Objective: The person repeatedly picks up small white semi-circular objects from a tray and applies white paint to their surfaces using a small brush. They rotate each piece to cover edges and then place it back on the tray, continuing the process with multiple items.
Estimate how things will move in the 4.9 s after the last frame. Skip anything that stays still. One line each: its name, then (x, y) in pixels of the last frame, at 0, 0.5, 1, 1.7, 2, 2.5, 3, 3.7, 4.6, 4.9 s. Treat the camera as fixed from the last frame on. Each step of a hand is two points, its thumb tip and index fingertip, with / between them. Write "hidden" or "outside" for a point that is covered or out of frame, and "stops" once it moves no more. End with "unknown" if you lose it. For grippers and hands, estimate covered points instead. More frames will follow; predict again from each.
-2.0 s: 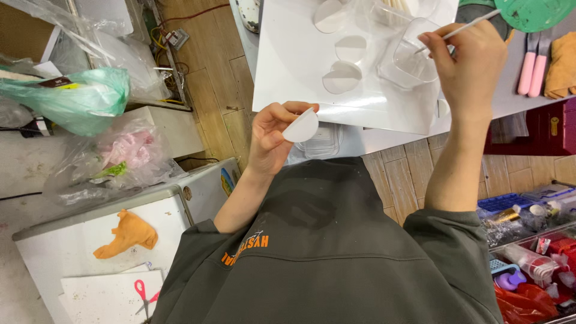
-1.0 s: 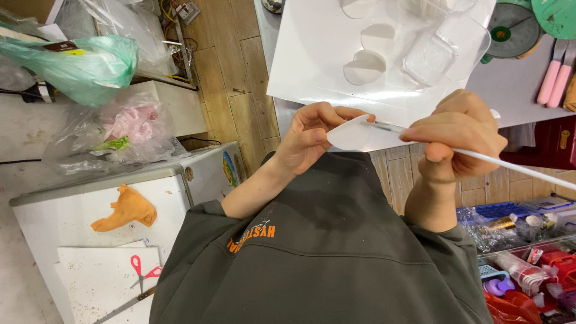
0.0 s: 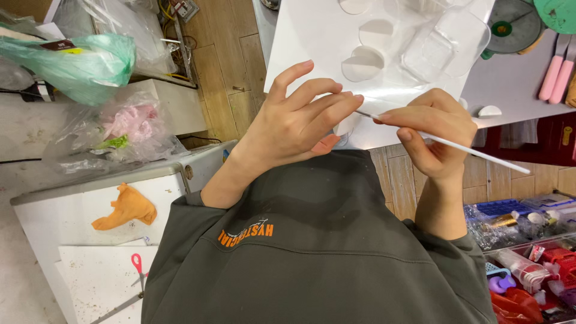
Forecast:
thin white paintbrush: (441, 140) (442, 138) (428, 156) (427, 136) (423, 121) (407, 116) (403, 118) (407, 117) (405, 120) (399, 118)
white folded semicircular paper piece: (346, 126) (347, 125) (347, 127) (394, 132) (387, 119) (369, 110) (366, 109) (368, 105) (362, 113) (359, 116)
white folded paper circle: (360, 67) (360, 67) (360, 67) (360, 67) (357, 67) (364, 87) (366, 97) (367, 99) (361, 112) (360, 114)
left hand: (335, 129)/(354, 100) (333, 129)/(354, 99) (331, 124)/(351, 98) (352, 98)/(340, 56) (342, 73)/(338, 68) (359, 102)/(349, 82) (354, 95)/(351, 91) (352, 102)/(348, 107) (356, 107)/(351, 95) (356, 111)/(341, 92)
right hand: (394, 124)/(386, 115) (394, 121)/(387, 114) (389, 143)/(380, 137) (394, 133)/(411, 129) (386, 119)/(406, 107) (371, 112)/(386, 109) (365, 116)/(383, 111) (367, 108)/(385, 109) (366, 115)/(384, 115) (357, 125)/(376, 114)

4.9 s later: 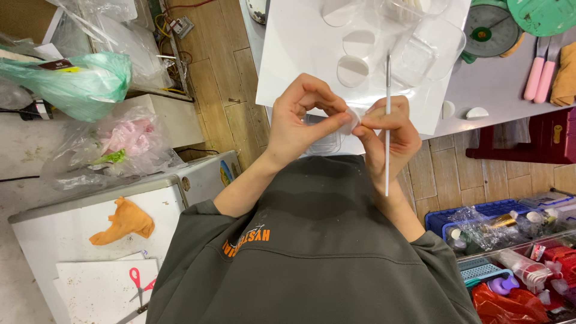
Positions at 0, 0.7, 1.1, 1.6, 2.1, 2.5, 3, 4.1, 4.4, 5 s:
thin white paintbrush: (388, 123) (406, 120) (400, 127) (398, 116) (417, 132) (412, 129) (412, 123) (416, 132) (415, 126) (392, 125)
white folded semicircular paper piece: (349, 121) (357, 105) (361, 95) stops
white folded paper circle: (352, 71) (352, 71) (356, 71) (383, 111) (394, 122) (387, 120) (373, 117) (385, 126) (382, 114) (361, 120)
white folded paper circle: (338, 12) (338, 12) (338, 12) (338, 12) (338, 12) (338, 12) (338, 12) (346, 16) (349, 93) (360, 116)
left hand: (346, 118)/(330, 100) (347, 102)/(348, 96) (350, 82)/(347, 64) (363, 107)/(359, 100) (333, 30)/outside (333, 26)/(336, 5) (341, 61)/(343, 53) (336, 28)/(332, 20) (342, 78)/(348, 71) (356, 113)/(365, 87)
right hand: (348, 130)/(366, 119) (377, 109)/(389, 108) (378, 116)/(384, 117) (373, 114)/(387, 96) (393, 118)/(401, 113) (387, 117)/(395, 113) (383, 116)/(390, 109) (389, 125)/(397, 123) (387, 116)/(397, 117) (372, 127)/(378, 121)

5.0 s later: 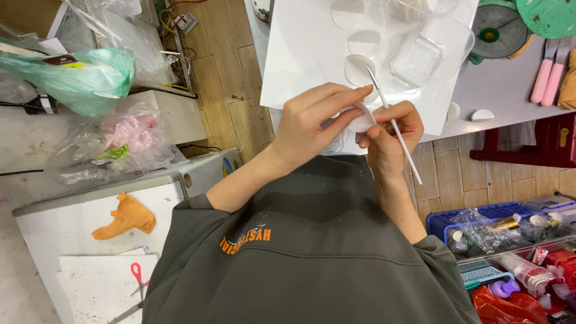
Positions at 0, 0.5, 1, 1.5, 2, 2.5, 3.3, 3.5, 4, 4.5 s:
thin white paintbrush: (394, 125) (391, 123) (413, 122) (422, 126) (392, 144) (372, 139) (480, 20) (508, 92) (440, 161) (462, 152)
white folded paper circle: (362, 119) (372, 140) (374, 124) (366, 121) (342, 126) (341, 121) (322, 111) (327, 109) (347, 126) (344, 122)
left hand: (358, 112)/(367, 86) (352, 132)/(366, 127) (362, 144)/(369, 121) (356, 142)/(347, 105) (321, 137)/(337, 110) (323, 126)/(341, 109) (301, 110)/(313, 109) (306, 107)/(320, 107) (319, 121)/(342, 119) (321, 119)/(336, 120)
right hand: (373, 127)/(380, 120) (411, 138)/(388, 131) (389, 120)/(396, 110) (381, 137)/(397, 123) (346, 142)/(365, 145) (355, 138)/(356, 130) (452, 35)/(461, 39) (467, 82)/(465, 83) (394, 168)/(394, 143) (414, 144)/(417, 126)

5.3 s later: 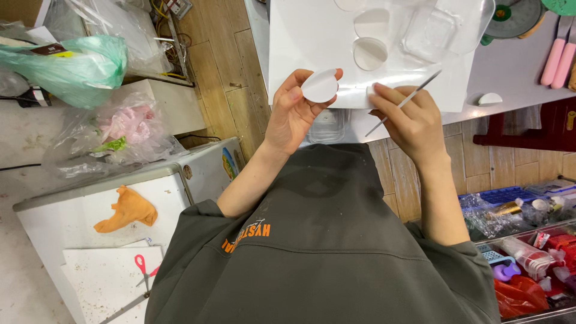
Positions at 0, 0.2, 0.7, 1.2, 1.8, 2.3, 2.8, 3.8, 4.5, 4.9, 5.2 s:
thin white paintbrush: (403, 103) (414, 113) (438, 148) (443, 149) (435, 131) (415, 116) (400, 110) (541, 93) (420, 181) (386, 136) (402, 144)
white folded semicircular paper piece: (373, 92) (370, 112) (363, 127) (365, 124) (363, 123) (351, 116) (350, 117) (317, 120) (330, 128) (360, 154) (370, 160)
white folded paper circle: (320, 86) (322, 84) (359, 115) (365, 118) hidden hidden hidden hidden hidden hidden hidden
left hand: (297, 88)/(316, 78) (302, 84)/(319, 75) (338, 124)/(354, 103) (346, 137)/(357, 113) (353, 122)/(358, 113) (359, 122)/(353, 116) (342, 115)/(345, 104) (310, 112)/(313, 101) (320, 117)/(326, 108) (350, 139)/(354, 129) (368, 148)/(367, 135)
right hand: (377, 111)/(374, 96) (385, 113)/(379, 110) (371, 121)/(373, 125) (373, 120)/(376, 126) (372, 120)/(377, 117) (363, 112)/(372, 101) (359, 121)/(367, 102) (489, 54)/(463, 55) (398, 173)/(383, 157) (361, 154)/(368, 125) (373, 154)/(378, 143)

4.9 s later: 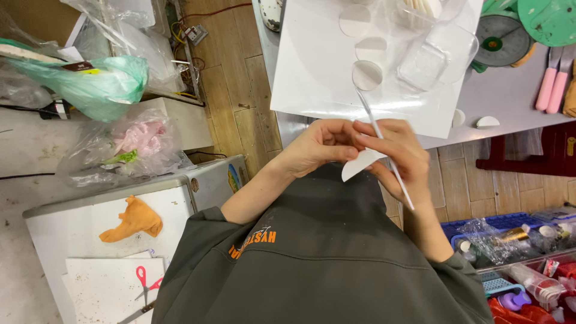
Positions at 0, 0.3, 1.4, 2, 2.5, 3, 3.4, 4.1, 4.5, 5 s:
thin white paintbrush: (385, 148) (401, 156) (464, 147) (424, 138) (426, 135) (423, 132) (419, 135) (414, 143) (409, 138) (400, 131)
white folded semicircular paper piece: (361, 164) (370, 170) (433, 149) (387, 126) (385, 121) (384, 119) (382, 119) (376, 131) (374, 128) (368, 123)
white folded paper circle: (367, 75) (367, 75) (379, 77) (398, 111) (389, 115) (389, 115) (389, 116) (382, 129) hidden hidden
left hand: (351, 151)/(356, 143) (369, 160)/(368, 148) (366, 84)/(359, 82) (370, 116)/(362, 120) (365, 120)/(363, 120) (366, 120)/(362, 124) (367, 123)/(366, 121) (371, 121)/(363, 112) (373, 132)/(369, 112) (375, 118)/(368, 111)
right hand: (362, 165)/(368, 138) (374, 165)/(378, 155) (448, 150)/(453, 144) (399, 127)/(407, 126) (398, 120)/(406, 117) (395, 118)/(406, 115) (393, 118)/(403, 116) (385, 131)/(398, 132) (378, 131)/(389, 134) (369, 126)/(377, 118)

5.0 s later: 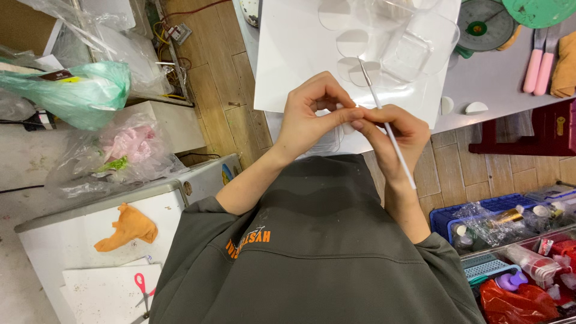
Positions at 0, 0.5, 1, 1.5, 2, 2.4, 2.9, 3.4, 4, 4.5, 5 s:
thin white paintbrush: (387, 123) (393, 124) (395, 130) (405, 132) (389, 125) (385, 133) (386, 154) (386, 155) (530, 152) (445, 85) (476, 163)
white folded semicircular paper piece: (355, 117) (359, 131) (363, 142) (370, 128) (357, 131) (351, 139) (351, 157) (352, 164) (513, 118) hidden hidden
left hand: (361, 112)/(353, 105) (362, 150)/(361, 117) (349, 115)/(362, 116) (361, 146)/(368, 105) (343, 169)/(353, 105) (339, 162)/(345, 121) (345, 190)/(347, 140) (352, 178)/(344, 150) (390, 194)/(376, 155) (354, 205)/(322, 193) (294, 176)/(271, 166)
right hand: (356, 121)/(363, 112) (369, 129)/(376, 121) (373, 138)/(379, 127) (375, 147)/(391, 120) (365, 152)/(381, 128) (359, 161)/(379, 136) (360, 177)/(380, 153) (361, 176)/(380, 156) (503, 124)/(526, 129) (435, 64)/(433, 63) (494, 136)/(494, 114)

